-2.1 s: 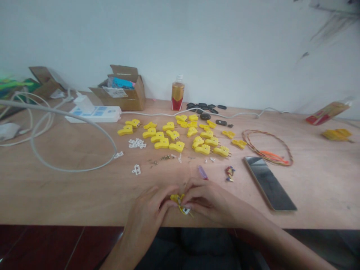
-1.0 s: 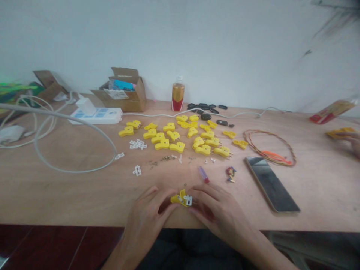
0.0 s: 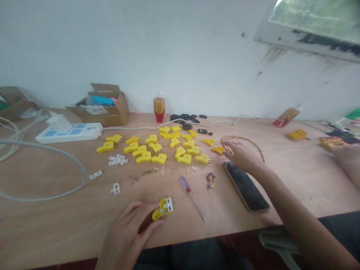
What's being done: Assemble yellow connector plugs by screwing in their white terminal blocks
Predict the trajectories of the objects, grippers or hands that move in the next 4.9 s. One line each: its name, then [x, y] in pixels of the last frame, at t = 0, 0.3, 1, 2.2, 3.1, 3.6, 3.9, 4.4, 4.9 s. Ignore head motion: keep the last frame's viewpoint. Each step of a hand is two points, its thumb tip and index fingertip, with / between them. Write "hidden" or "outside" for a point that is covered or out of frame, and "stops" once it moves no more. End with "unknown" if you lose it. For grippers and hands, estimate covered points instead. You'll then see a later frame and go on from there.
yellow plug cover: [193, 133] [193, 133] [186, 163] [165, 212] [165, 207] stops
purple-handled screwdriver: [191, 194] [191, 194] [191, 194] [191, 194] [185, 177] [184, 163] [189, 189] [186, 204] [182, 197]
left hand: [160, 219]/[158, 207] [161, 220]/[158, 206] [157, 215]/[157, 204] [156, 218]/[160, 214] [148, 210]/[151, 199] [134, 179]/[140, 182] [155, 205]/[159, 205] [165, 210]/[162, 212] [164, 213]/[163, 197]
right hand: [222, 151]/[219, 144] [204, 140]/[204, 135] [193, 162]/[185, 160] [170, 217]/[164, 211] [187, 180]/[179, 170] [183, 161]/[178, 147] [194, 188]/[206, 169] [194, 204]/[208, 194] [186, 198]/[197, 188]

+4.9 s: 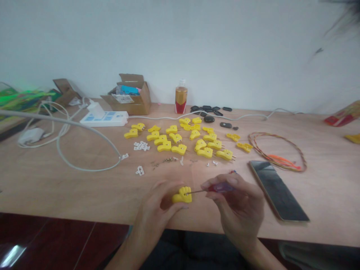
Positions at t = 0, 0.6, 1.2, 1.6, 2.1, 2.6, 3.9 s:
purple-handled screwdriver: [210, 189] [197, 191] [191, 195] [193, 195] [197, 193] [196, 193] [194, 190]
left hand: [183, 200]/[183, 185] [182, 200]/[185, 187] [179, 199]/[184, 189] [180, 200]/[186, 190] [181, 201]/[186, 191] [181, 201]/[187, 192] [182, 204]/[188, 193]
right hand: [210, 190]/[229, 182] [201, 200]/[203, 184] [191, 199]/[190, 200] [193, 200]/[195, 201] [194, 196]/[199, 201] [195, 194]/[198, 194] [198, 197]/[202, 194]

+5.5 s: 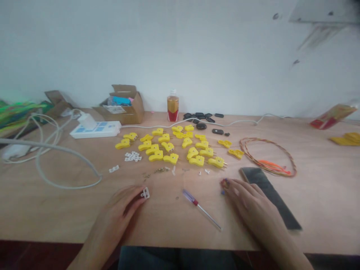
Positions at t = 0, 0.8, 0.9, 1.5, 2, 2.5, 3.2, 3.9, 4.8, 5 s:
white terminal block: [145, 194] [139, 199] [145, 205] [169, 220] stops
blue-capped brass pin: hidden hidden [223, 187] [182, 221] [184, 214] [182, 221] [183, 223] [183, 218] [173, 209] [173, 209]
left hand: [142, 198]/[143, 189] [135, 202]/[140, 189] [142, 208]/[146, 195] [141, 186]/[149, 179] [162, 169]/[167, 170] [130, 178]/[139, 177] [156, 173]/[161, 173] [154, 172]/[158, 172] [166, 211]/[172, 207] [167, 211]/[173, 208]
right hand: [230, 191]/[224, 183] [236, 189]/[232, 183] [231, 198]/[224, 193] [188, 221]/[183, 221] [195, 218]/[182, 220] [190, 220]/[182, 220] [190, 221]/[180, 221] [192, 216]/[183, 222] [184, 214]/[172, 212] [184, 214]/[173, 212]

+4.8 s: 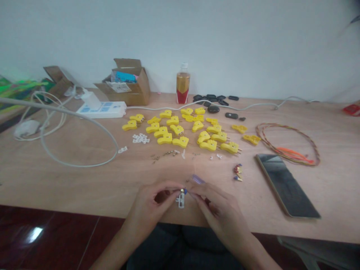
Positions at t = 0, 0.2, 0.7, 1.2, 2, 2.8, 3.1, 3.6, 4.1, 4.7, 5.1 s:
blue-capped brass pin: [186, 191] [186, 191] [182, 196] [185, 197] [185, 196] [183, 198] [183, 197] [183, 196] [183, 192] stops
red-capped brass pin: hidden hidden hidden hidden hidden hidden hidden hidden hidden [236, 168] [224, 179]
left hand: [178, 192]/[184, 189] [179, 193]/[186, 190] [174, 192]/[184, 196] [179, 196]/[189, 196] [179, 209]/[186, 184] [180, 207]/[183, 206] [178, 207]/[181, 202] [180, 199]/[183, 196] [181, 199]/[183, 189] [167, 159]/[176, 160] [174, 156]/[177, 160]
right hand: [196, 196]/[185, 194] [196, 196]/[185, 194] [198, 203]/[182, 200] [200, 202]/[184, 199] [197, 198]/[183, 197] [194, 199]/[181, 198] [192, 200]/[180, 200] [192, 199]/[182, 199] [246, 174]/[241, 172] [240, 171]/[234, 173] [231, 183]/[225, 184]

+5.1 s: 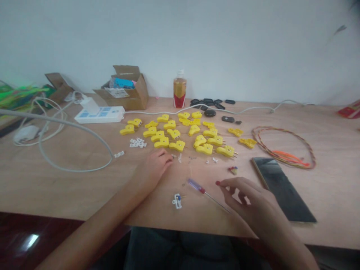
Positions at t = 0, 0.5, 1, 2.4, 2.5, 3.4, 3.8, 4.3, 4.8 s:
red-capped brass pin: [218, 183] [192, 202] [186, 204] [180, 208] [181, 206] stops
left hand: [170, 161]/[173, 164] [161, 165]/[166, 171] [169, 198]/[178, 198] [177, 207]/[181, 207] [179, 209]/[179, 201] [179, 208]/[181, 208] [177, 207]/[179, 202] [178, 209]/[179, 209] [176, 208]/[178, 208]
right hand: [225, 188]/[219, 188] [201, 207]/[193, 209] [196, 209]/[187, 212] [194, 209]/[181, 208] [195, 208]/[182, 207] [196, 203]/[182, 207] [197, 204]/[183, 205] [196, 206]/[181, 206] [195, 206]/[180, 208]

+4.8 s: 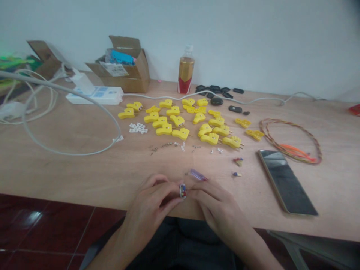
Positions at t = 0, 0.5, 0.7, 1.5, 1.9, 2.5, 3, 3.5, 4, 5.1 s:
white notched terminal cover: [118, 139] [118, 139] [118, 139] [118, 139] [118, 139] [116, 140] [167, 182] [186, 200] [187, 200] [182, 186]
left hand: [178, 196]/[181, 196] [180, 195]/[184, 190] [180, 195]/[183, 187] [184, 196]/[185, 183] [181, 195]/[189, 192] [114, 143]/[119, 135] [159, 180]/[164, 171] [185, 201]/[187, 195] [178, 201]/[184, 201] [177, 193]/[182, 170]
right hand: [198, 195]/[183, 197] [193, 201]/[183, 203] [194, 200]/[184, 202] [194, 204]/[185, 199] [249, 174]/[242, 163] [238, 182]/[233, 168] [224, 196]/[216, 188] [194, 204]/[185, 202] [198, 202]/[191, 201] [189, 190]/[175, 190]

